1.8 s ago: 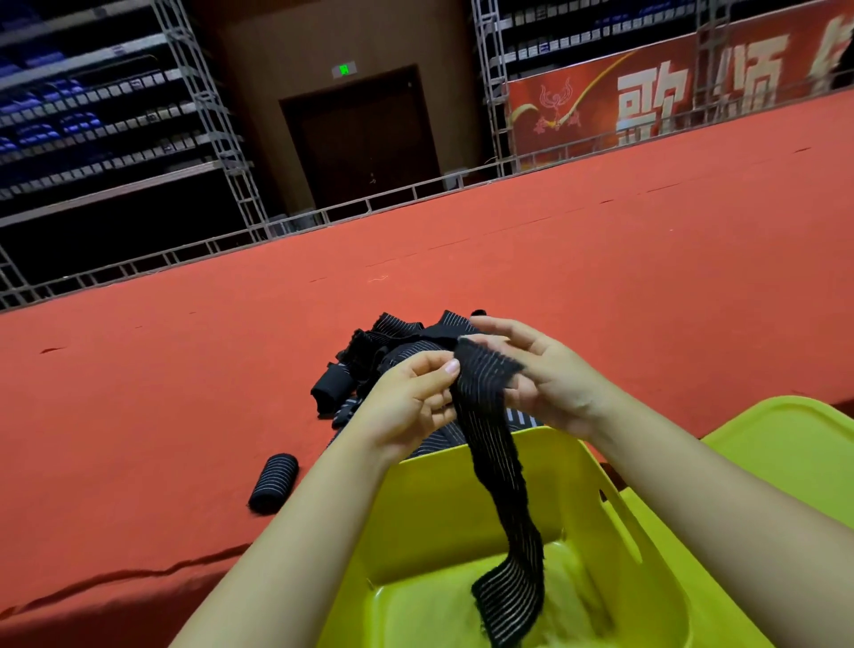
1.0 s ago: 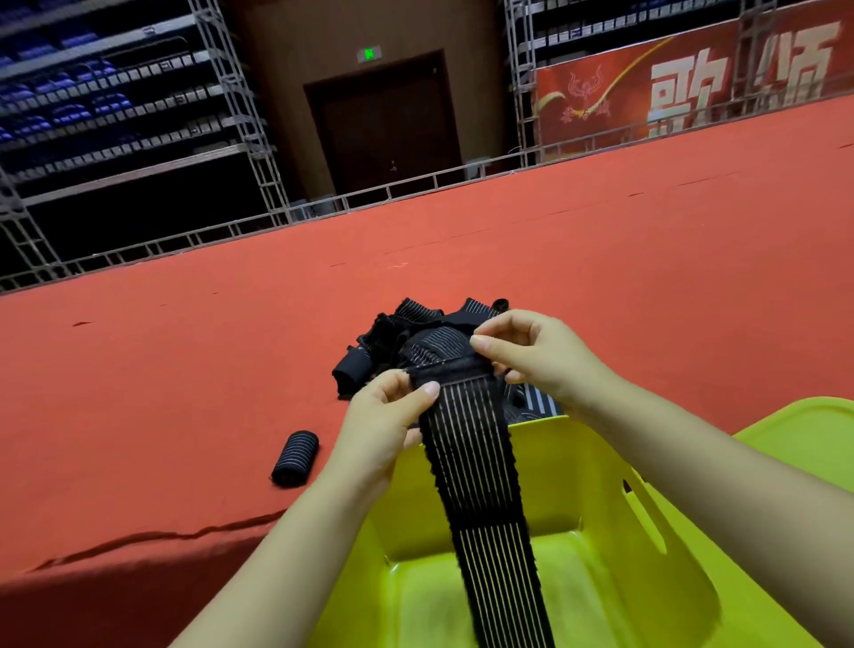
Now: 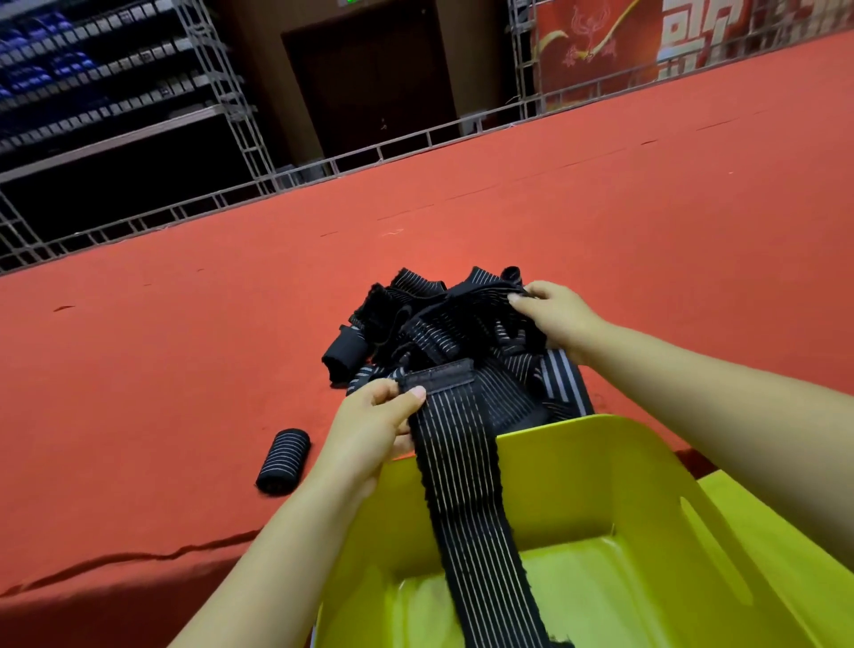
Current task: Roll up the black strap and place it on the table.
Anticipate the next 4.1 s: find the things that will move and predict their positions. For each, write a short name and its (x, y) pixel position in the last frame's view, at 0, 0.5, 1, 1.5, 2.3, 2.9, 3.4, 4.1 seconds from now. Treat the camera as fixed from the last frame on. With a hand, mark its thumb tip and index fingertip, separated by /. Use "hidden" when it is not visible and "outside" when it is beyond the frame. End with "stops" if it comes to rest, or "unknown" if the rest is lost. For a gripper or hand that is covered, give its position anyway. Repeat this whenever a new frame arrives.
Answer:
black striped elastic strap: (470, 508) (475, 491) (480, 508) (445, 524) (485, 577) (470, 554) outside (441, 604)
black striped elastic strap: (491, 305) (496, 342) (498, 402) (452, 433) (497, 459) (527, 392) (621, 545) (594, 568)
left hand: (422, 393)/(403, 407) (444, 360)/(448, 361) (447, 397)/(449, 398) (412, 439)/(414, 431) (471, 489)/(466, 476) (430, 434)/(406, 422) (542, 537)/(512, 534) (373, 448)/(365, 438)
right hand: (508, 296)/(512, 311) (472, 347)/(473, 346) (404, 322)/(391, 278) (403, 308)/(399, 302) (429, 386)/(437, 371) (551, 360)/(500, 306) (555, 445)/(543, 456) (593, 400)/(585, 399)

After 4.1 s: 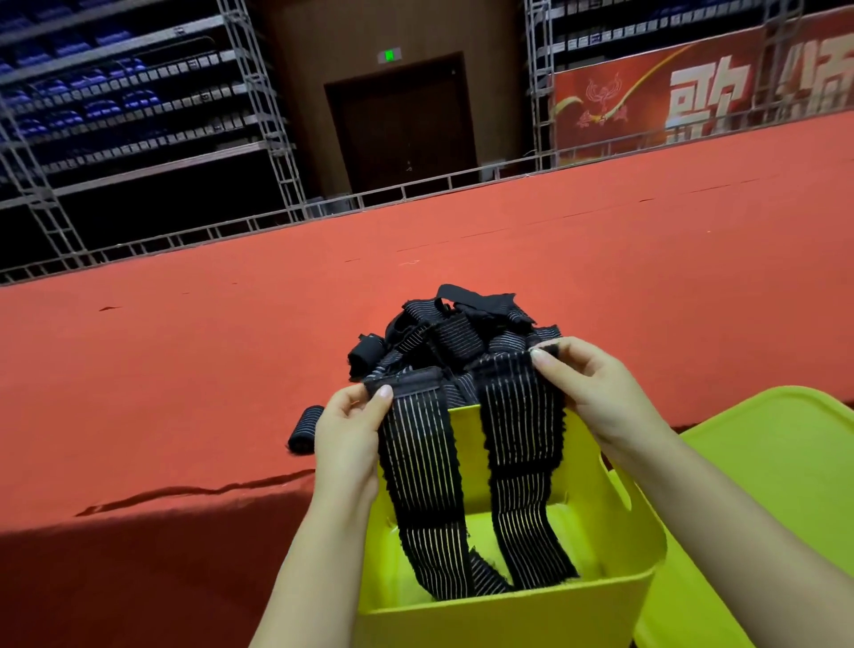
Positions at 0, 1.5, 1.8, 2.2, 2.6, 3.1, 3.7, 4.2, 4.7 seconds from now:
black striped elastic strap: (427, 494) (516, 488) (522, 488) (523, 484) (511, 484) (512, 472) (480, 402) (486, 419) (495, 419)
black striped elastic strap: (523, 461) (527, 462) (532, 462) (530, 465) (515, 470) (514, 466) (480, 402) (486, 419) (495, 419)
left hand: (391, 390)/(385, 385) (462, 387)/(473, 371) (479, 384)/(486, 377) (480, 386)/(480, 365) (460, 381)/(467, 364) (498, 378)/(491, 366) (435, 243)/(439, 236) (453, 289)/(454, 275) (475, 297)/(478, 281)
right hand: (529, 358)/(524, 357) (531, 372)/(529, 362) (538, 368)/(535, 361) (523, 369)/(527, 363) (518, 374)/(534, 366) (508, 369)/(543, 329) (521, 452)/(520, 457) (520, 458)/(526, 464) (511, 423)/(517, 380)

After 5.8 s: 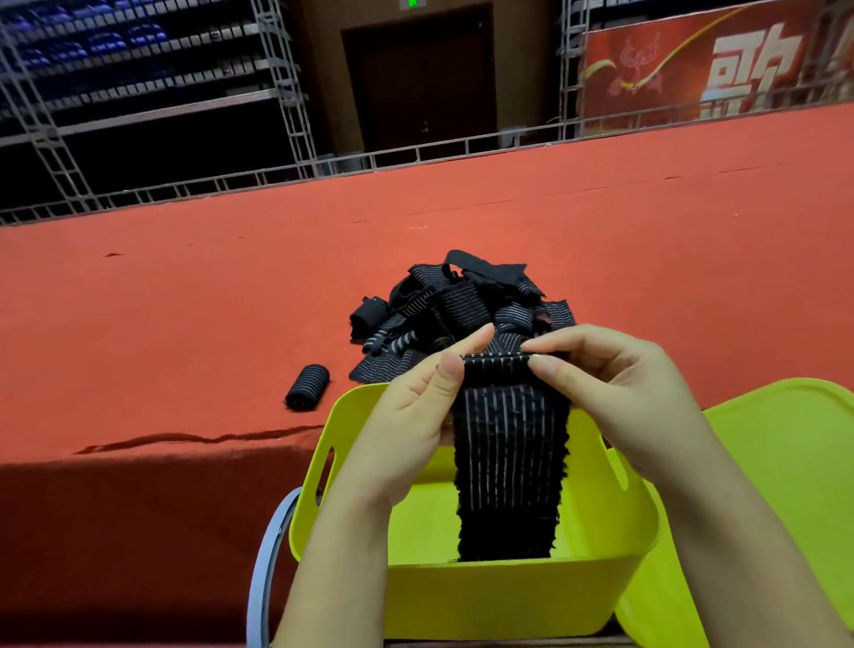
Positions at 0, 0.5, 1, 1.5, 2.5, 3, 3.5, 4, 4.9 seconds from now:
black striped elastic strap: (510, 454) (509, 452) (513, 445) (514, 453) (511, 447) (517, 445) (515, 436) (507, 428) (494, 422)
black striped elastic strap: (510, 454) (509, 452) (513, 445) (514, 453) (511, 447) (517, 445) (515, 442) (507, 434) (494, 435)
left hand: (465, 355)/(504, 330) (471, 366)/(492, 356) (490, 377)/(489, 352) (473, 363)/(493, 366) (474, 392)/(472, 345) (490, 372)/(497, 358) (478, 394)/(469, 334) (485, 378)/(477, 352) (469, 395)/(463, 339)
right hand: (530, 362)/(522, 350) (529, 382)/(521, 367) (543, 374)/(541, 350) (533, 387)/(534, 373) (533, 393)/(529, 359) (536, 395)/(533, 376) (534, 385)/(530, 344) (516, 382)/(526, 346) (519, 390)/(514, 348)

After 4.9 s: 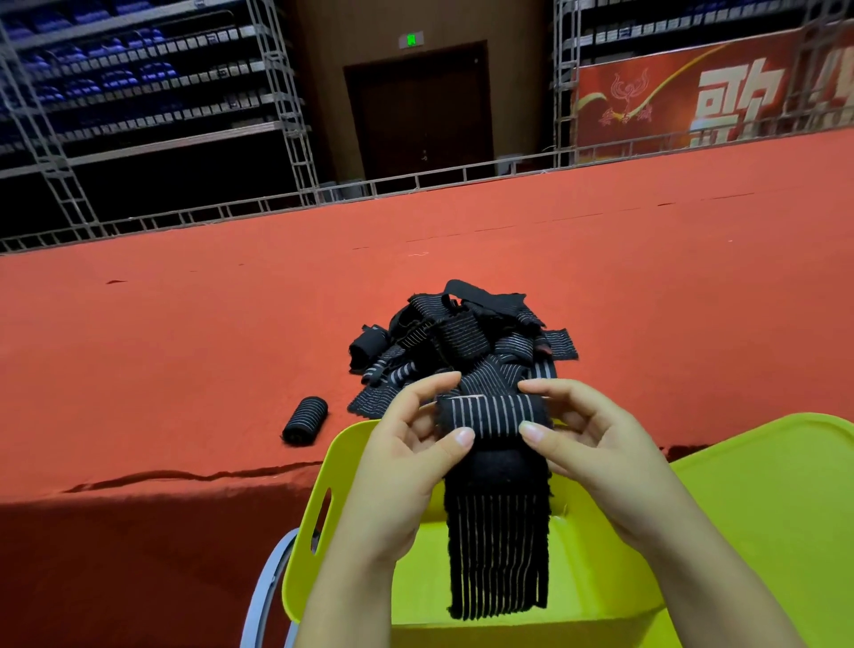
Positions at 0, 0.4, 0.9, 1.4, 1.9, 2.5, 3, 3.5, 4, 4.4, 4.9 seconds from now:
black striped elastic strap: (496, 468) (498, 472) (506, 480) (500, 483) (482, 444) (493, 440) (511, 446) (513, 430) (507, 451) (508, 449) (503, 440)
black striped elastic strap: (496, 481) (498, 486) (506, 487) (500, 490) (482, 452) (493, 447) (511, 454) (513, 444) (507, 458) (508, 463) (503, 454)
left hand: (470, 439)/(463, 380) (483, 437)/(480, 398) (492, 451)/(488, 398) (483, 418)/(473, 386) (445, 370)/(437, 329) (447, 361)/(434, 321) (486, 405)/(482, 356) (490, 423)/(492, 380) (491, 398)/(486, 368) (487, 439)/(487, 369) (478, 430)/(482, 392)
right hand: (521, 433)/(515, 389) (519, 436)/(521, 386) (534, 429)/(527, 399) (527, 420)/(520, 379) (520, 439)/(528, 425) (523, 414)/(537, 414) (527, 394)/(525, 331) (529, 403)/(533, 360) (518, 429)/(531, 397) (529, 417)/(520, 372) (519, 424)/(524, 371)

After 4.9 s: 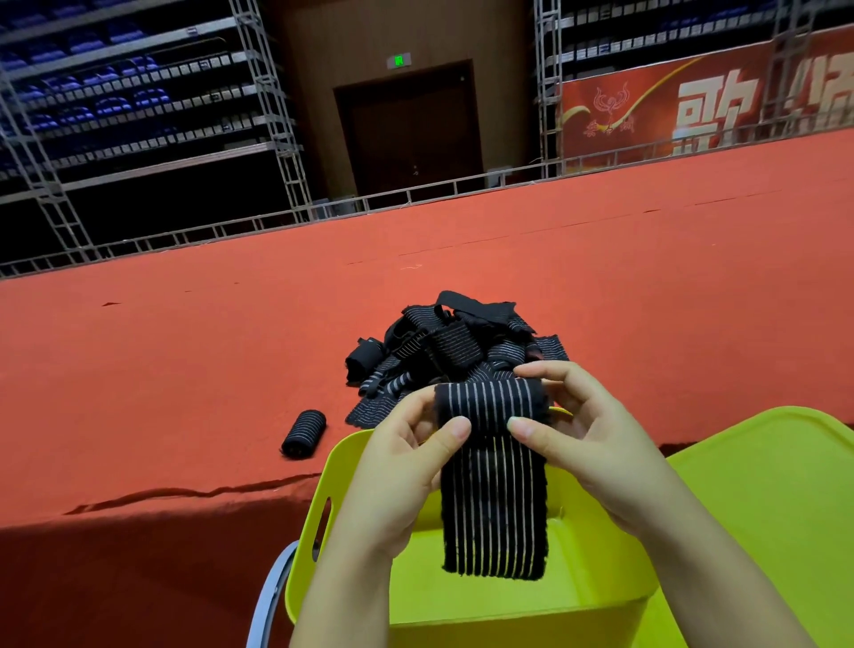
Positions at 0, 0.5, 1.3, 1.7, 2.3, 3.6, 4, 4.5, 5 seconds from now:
black striped elastic strap: (492, 441) (504, 445) (497, 445) (507, 438) (505, 438) (474, 407) (424, 385) (323, 375) (275, 430)
black striped elastic strap: (492, 454) (504, 459) (497, 458) (507, 451) (505, 446) (474, 407) (424, 385) (323, 375) (275, 430)
left hand: (468, 432)/(471, 396) (498, 449)/(471, 377) (481, 452)/(470, 388) (489, 448)/(478, 400) (485, 465)/(484, 403) (458, 414)/(455, 410) (438, 393)/(427, 393) (331, 375)/(314, 380) (276, 433)/(265, 433)
right hand: (506, 424)/(510, 375) (522, 432)/(517, 391) (508, 440)/(507, 400) (523, 434)/(523, 386) (550, 429)/(509, 401) (493, 430)/(496, 398) (438, 408)/(438, 399) (395, 394)/(399, 384) (397, 419)/(399, 412)

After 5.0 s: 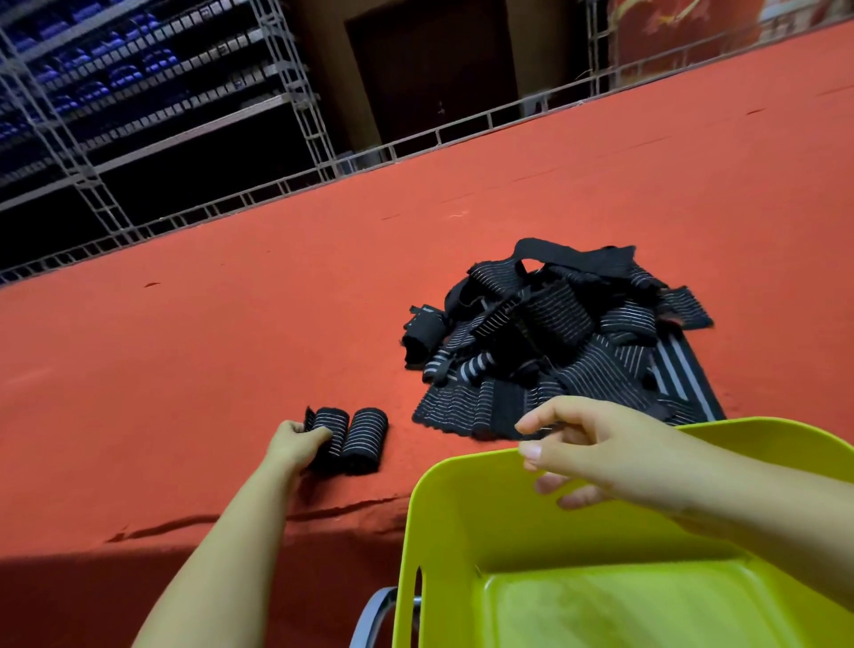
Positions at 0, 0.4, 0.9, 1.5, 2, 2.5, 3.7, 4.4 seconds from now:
black striped strap with thin loop: (496, 318) (496, 318) (517, 312) (541, 304) (586, 307) (599, 327) (724, 192) (806, 184)
left hand: (329, 436)/(315, 436) (317, 432)/(310, 449) (524, 308)/(509, 292) (531, 314)/(530, 315) (584, 300)/(599, 297) (575, 344)/(597, 313) (662, 295)/(602, 220) (710, 274)/(687, 286)
right hand: (515, 452)/(512, 436) (526, 465)/(519, 451) (662, 382)/(653, 385) (669, 352)/(665, 351) (586, 315)/(595, 308) (617, 321)/(605, 308) (783, 148)/(723, 153) outside

